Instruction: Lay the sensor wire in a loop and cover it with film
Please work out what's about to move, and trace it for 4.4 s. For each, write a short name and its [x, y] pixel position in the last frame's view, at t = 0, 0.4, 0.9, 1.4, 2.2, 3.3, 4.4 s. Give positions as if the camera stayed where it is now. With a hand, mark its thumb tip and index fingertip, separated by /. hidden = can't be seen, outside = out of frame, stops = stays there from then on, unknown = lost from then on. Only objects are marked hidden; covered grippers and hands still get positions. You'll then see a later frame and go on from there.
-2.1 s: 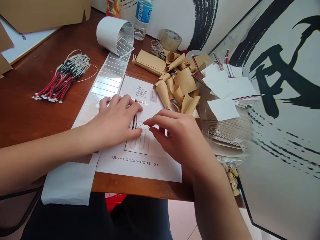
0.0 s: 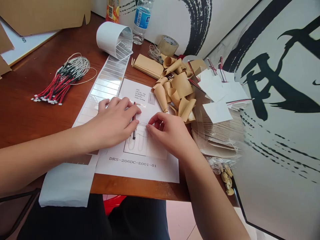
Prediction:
left hand: [137, 118]/[139, 114] [137, 118]/[139, 114] [137, 122]/[139, 114] [138, 123]/[138, 113] [139, 125]/[139, 114] stops
right hand: [150, 127]/[150, 129] [150, 126]/[151, 131] [154, 128]/[149, 130] [154, 133]/[144, 137] [155, 132]/[143, 136] stops

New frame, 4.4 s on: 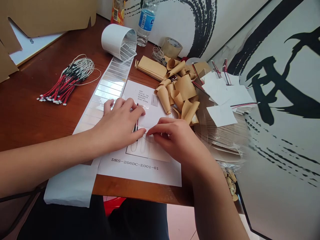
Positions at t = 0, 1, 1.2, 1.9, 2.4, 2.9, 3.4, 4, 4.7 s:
right hand: [156, 133]/[145, 137] [156, 134]/[147, 138] [156, 134]/[147, 138] [155, 134]/[148, 138] [154, 129]/[152, 134] [152, 130]/[152, 137] [148, 135]/[149, 137] stops

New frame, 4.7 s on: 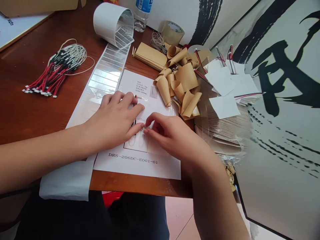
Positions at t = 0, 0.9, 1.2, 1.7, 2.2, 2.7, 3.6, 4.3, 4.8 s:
small clear film strip: [145, 127] [144, 128] [144, 128] [144, 128] [144, 127] [148, 124] [159, 111] hidden hidden
left hand: [141, 121]/[140, 109] [141, 122]/[140, 109] [141, 122]/[140, 109] [141, 122]/[141, 109] [141, 122]/[141, 108] [142, 122]/[141, 109] [141, 115]/[142, 108] [138, 113]/[140, 107] [137, 114]/[139, 107]
right hand: [146, 130]/[148, 131] [146, 131]/[147, 131] [145, 130]/[147, 131] [146, 131]/[148, 131] [146, 129]/[147, 130] [149, 117]/[153, 126] [159, 106]/[165, 114] [148, 139]/[149, 137] [154, 136]/[153, 139]

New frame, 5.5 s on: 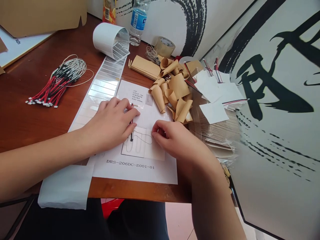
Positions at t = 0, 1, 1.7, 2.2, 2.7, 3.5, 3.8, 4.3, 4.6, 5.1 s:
right hand: [156, 134]/[156, 139] [152, 140]/[145, 141] [148, 140]/[143, 143] [145, 139]/[142, 144] [142, 139]/[142, 143] stops

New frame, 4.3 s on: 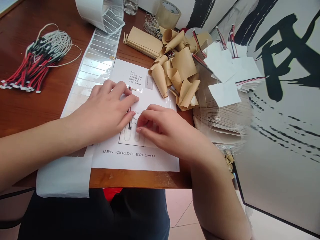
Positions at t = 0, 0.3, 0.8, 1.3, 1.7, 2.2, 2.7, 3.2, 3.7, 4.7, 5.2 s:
small clear film strip: [136, 123] [136, 122] [136, 122] [136, 122] [138, 116] [153, 102] [162, 98] hidden hidden [149, 107] [149, 107]
right hand: [140, 128]/[141, 131] [140, 127]/[141, 132] [140, 129]/[140, 133] [139, 127]/[141, 131] [139, 112]/[143, 117] [150, 100]/[160, 104] [161, 101]/[172, 98] [152, 133]/[150, 136] [151, 133]/[150, 136] [149, 101]/[157, 108] [147, 100]/[157, 108]

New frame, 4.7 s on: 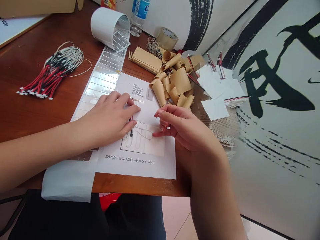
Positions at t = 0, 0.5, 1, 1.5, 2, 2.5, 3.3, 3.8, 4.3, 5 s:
small clear film strip: [151, 117] [151, 117] [144, 123] [152, 116] [149, 118] [144, 124] [145, 128] [139, 129] [136, 130] [134, 133]
right hand: [151, 112]/[158, 118] [151, 111]/[158, 118] [147, 117]/[152, 124] [155, 112]/[159, 118] [154, 111]/[157, 119] [148, 116]/[149, 126] [146, 121]/[153, 133] [141, 122]/[148, 134] [133, 128]/[139, 135] [132, 134]/[136, 141]

